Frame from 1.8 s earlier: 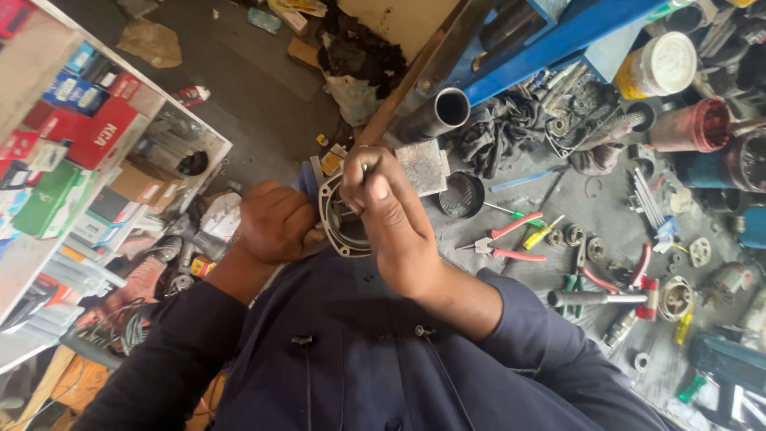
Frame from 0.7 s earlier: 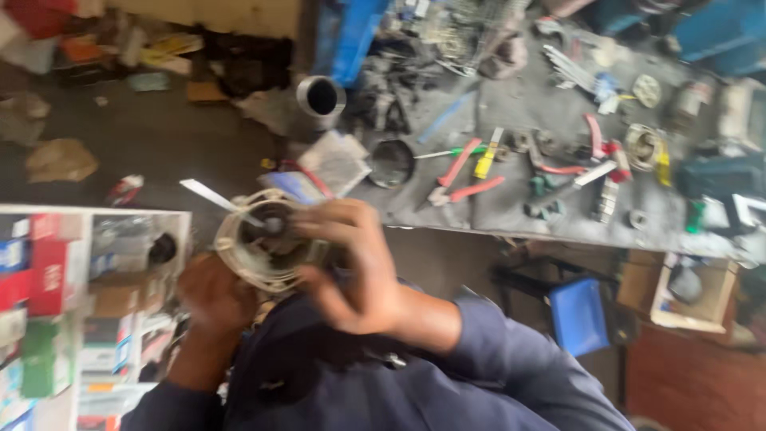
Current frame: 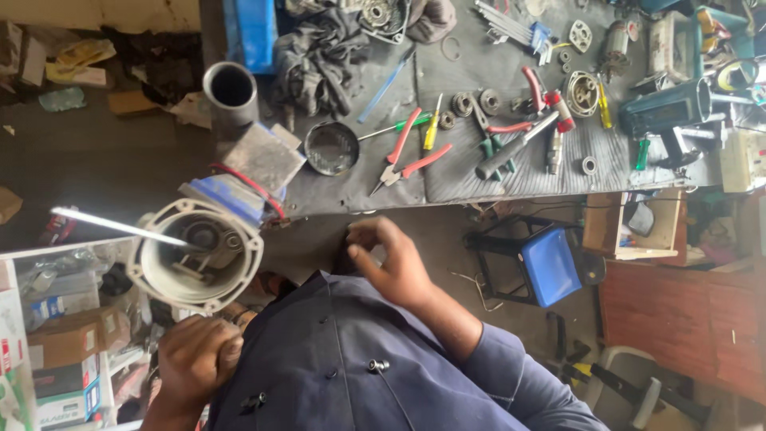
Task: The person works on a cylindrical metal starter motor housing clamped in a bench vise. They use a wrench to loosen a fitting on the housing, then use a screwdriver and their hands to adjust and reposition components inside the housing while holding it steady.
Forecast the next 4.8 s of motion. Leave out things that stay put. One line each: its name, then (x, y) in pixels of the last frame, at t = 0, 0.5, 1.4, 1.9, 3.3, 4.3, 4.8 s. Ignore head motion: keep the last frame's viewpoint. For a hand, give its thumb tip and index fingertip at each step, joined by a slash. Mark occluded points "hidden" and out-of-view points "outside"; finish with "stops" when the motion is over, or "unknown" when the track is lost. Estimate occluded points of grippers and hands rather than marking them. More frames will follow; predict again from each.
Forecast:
adjustable wrench: hidden hidden hidden hidden (740, 77) (726, 80) outside
tape roll with yellow core: (733, 78) (733, 78) (733, 78) (733, 78) (676, 122) (693, 108) (693, 108)
left hand: (239, 331)/(234, 334) (412, 225)/(405, 217) (541, 209)/(535, 203) (618, 176)/(611, 171) (579, 188)/(572, 181) (551, 185)/(547, 177) (564, 218)/(554, 206)
right hand: (351, 251)/(353, 227) (480, 210)/(481, 200) (596, 194)/(599, 200) (713, 152)/(719, 148) (692, 113)/(691, 115) (725, 87)/(727, 75) outside

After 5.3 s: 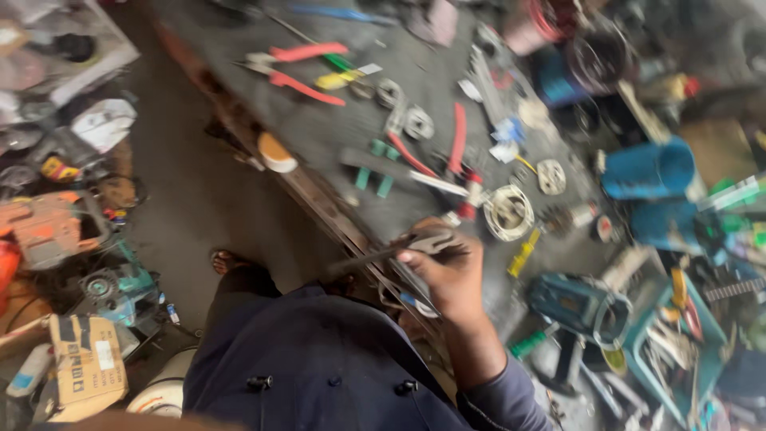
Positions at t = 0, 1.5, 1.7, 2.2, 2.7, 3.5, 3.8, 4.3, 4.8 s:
adjustable wrench: (395, 250) outside outside hidden hidden hidden hidden hidden hidden
left hand: (280, 366)/(284, 312) outside outside outside outside outside outside unknown
right hand: (402, 256)/(410, 244) outside outside outside outside outside outside outside outside

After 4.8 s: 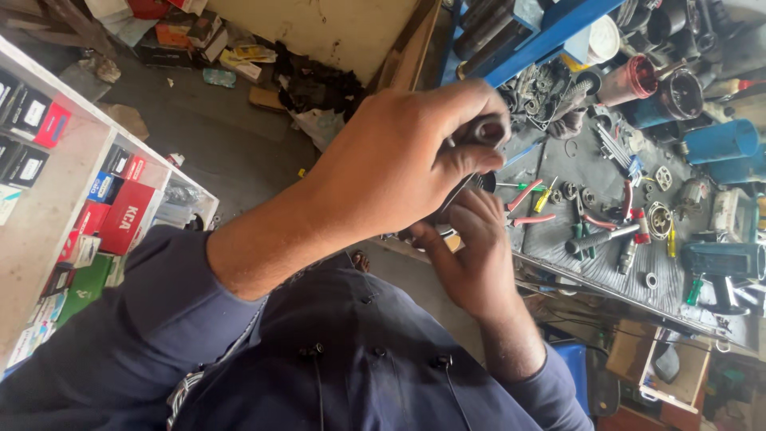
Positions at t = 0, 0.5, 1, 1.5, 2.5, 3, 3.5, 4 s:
adjustable wrench: (481, 132) (495, 134) (502, 131) (495, 163) (465, 203) (437, 216) (425, 176) (453, 186)
left hand: (500, 160)/(490, 124) (514, 158)/(508, 117) (515, 161)/(510, 122) (505, 185)/(509, 153) (465, 214)/(485, 190) (441, 228)/(448, 214) (433, 201)/(438, 176) (394, 218)/(394, 203)
right hand: (412, 233)/(433, 219) (419, 234)/(425, 230) (415, 222)/(429, 217) (413, 233)/(434, 204) (410, 236)/(428, 221) (421, 258)/(468, 207) (418, 254)/(471, 193) (470, 150)/(426, 155)

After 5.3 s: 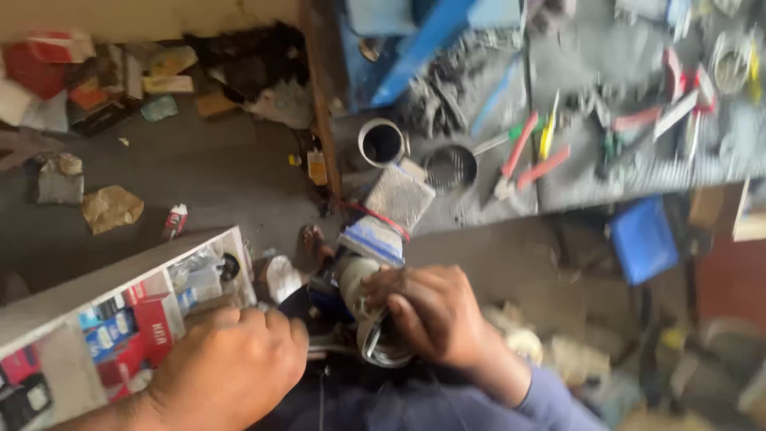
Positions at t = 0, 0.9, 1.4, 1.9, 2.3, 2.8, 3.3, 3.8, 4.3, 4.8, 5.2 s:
thin steel rod tool (long hex key): hidden (304, 304) (437, 368) (431, 342) (370, 315) (370, 319) (394, 337) (420, 356) (436, 367) (441, 338) (442, 314)
adjustable wrench: (321, 348) (292, 331) (271, 351) (302, 334) (309, 306) (338, 319) (384, 368) (381, 387) (351, 367) (361, 372) (348, 339)
left hand: (278, 335)/(271, 338) (242, 313)/(243, 311) (245, 372)/(222, 349) (303, 356)/(274, 350) (343, 309)/(351, 302) (369, 320)/(361, 307) (355, 334)/(353, 328) (361, 333)/(349, 331) (354, 317)/(355, 329) (360, 352)/(329, 342) (357, 318)/(356, 318)
right hand: (386, 289)/(373, 287) (335, 326)/(318, 294) (463, 392)/(419, 336) (419, 364)/(395, 333) (363, 329)/(353, 314) (364, 331)/(352, 319) (383, 347)/(370, 332) (403, 356)/(398, 341) (404, 361)/(405, 361) (416, 341)/(413, 329) (421, 316)/(413, 307)

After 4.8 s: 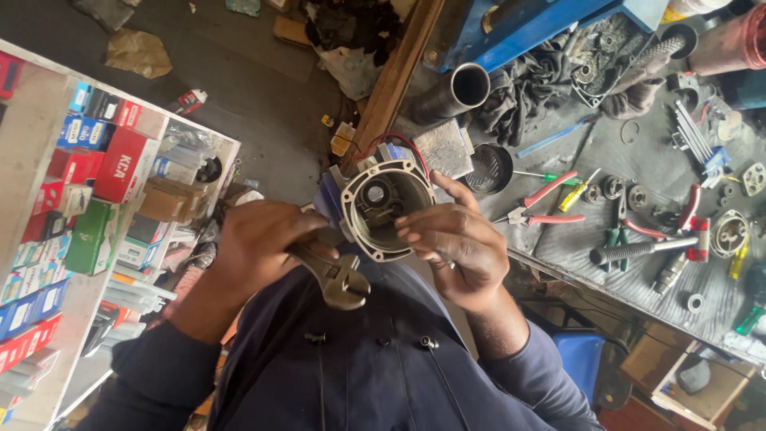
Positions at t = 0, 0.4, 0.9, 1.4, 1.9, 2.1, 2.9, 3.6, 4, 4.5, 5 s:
thin steel rod tool (long hex key): (440, 256) (456, 233) (452, 246) (447, 231) (441, 253) (431, 245) (459, 225) (455, 203) (459, 215) (457, 237) (433, 244)
adjustable wrench: (328, 272) (323, 248) (315, 264) (290, 239) (283, 243) (301, 241) (317, 227) (339, 284) (297, 231) (307, 224) (332, 263)
left hand: (335, 256)/(319, 225) (344, 234)/(342, 234) (342, 242)/(342, 235) (331, 235)/(341, 239) (316, 237)/(317, 230) (328, 238)/(328, 226) (348, 251)/(340, 230) (339, 249)/(343, 236) (339, 236)/(345, 239) (348, 246)/(343, 234) (351, 255)/(337, 236)
right hand: (416, 248)/(416, 240) (435, 227)/(429, 218) (439, 225)/(436, 225) (431, 209)/(424, 207) (413, 230)/(416, 236) (403, 226)/(409, 230) (435, 221)/(430, 209) (449, 208)/(441, 191) (445, 215)/(435, 201) (438, 236)/(431, 224) (414, 229)/(411, 229)

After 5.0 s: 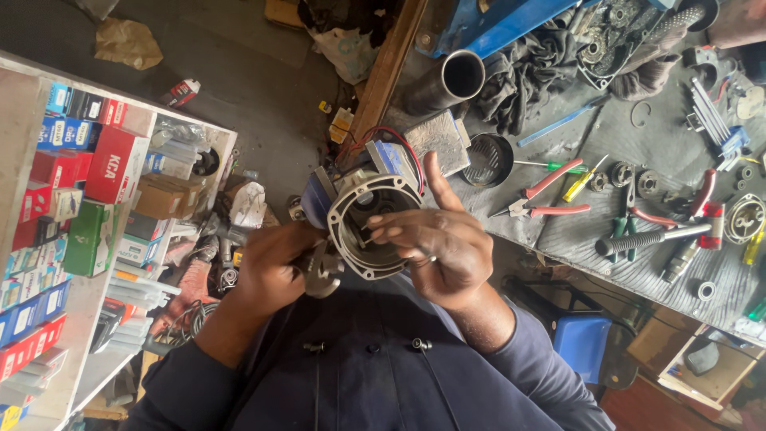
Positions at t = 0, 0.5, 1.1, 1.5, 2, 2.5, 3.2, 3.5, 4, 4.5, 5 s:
thin steel rod tool (long hex key): (421, 254) (406, 253) (406, 242) (378, 220) (389, 241) (400, 235) (401, 234) (416, 285) (413, 261) (487, 287) (548, 239)
adjustable wrench: (321, 268) (320, 272) (316, 274) (310, 274) (321, 256) (303, 226) (307, 229) (305, 217) (300, 206) (247, 224) (526, 289)
left hand: (341, 259)/(325, 240) (330, 257)/(321, 238) (332, 259)/(323, 246) (331, 259)/(316, 247) (336, 239)/(334, 232) (332, 232)/(323, 217) (327, 212)/(338, 219) (326, 214)/(333, 234) (320, 220)/(317, 220) (276, 251)/(303, 244) (512, 307)/(511, 271)
right hand: (400, 238)/(397, 237) (387, 238)/(388, 245) (389, 232)/(388, 231) (370, 216)/(366, 219) (380, 229)/(373, 230) (385, 233)/(383, 234) (386, 234)/(384, 233) (394, 268)/(391, 271) (405, 264)/(404, 265) (561, 307)/(558, 277) (546, 260)/(545, 244)

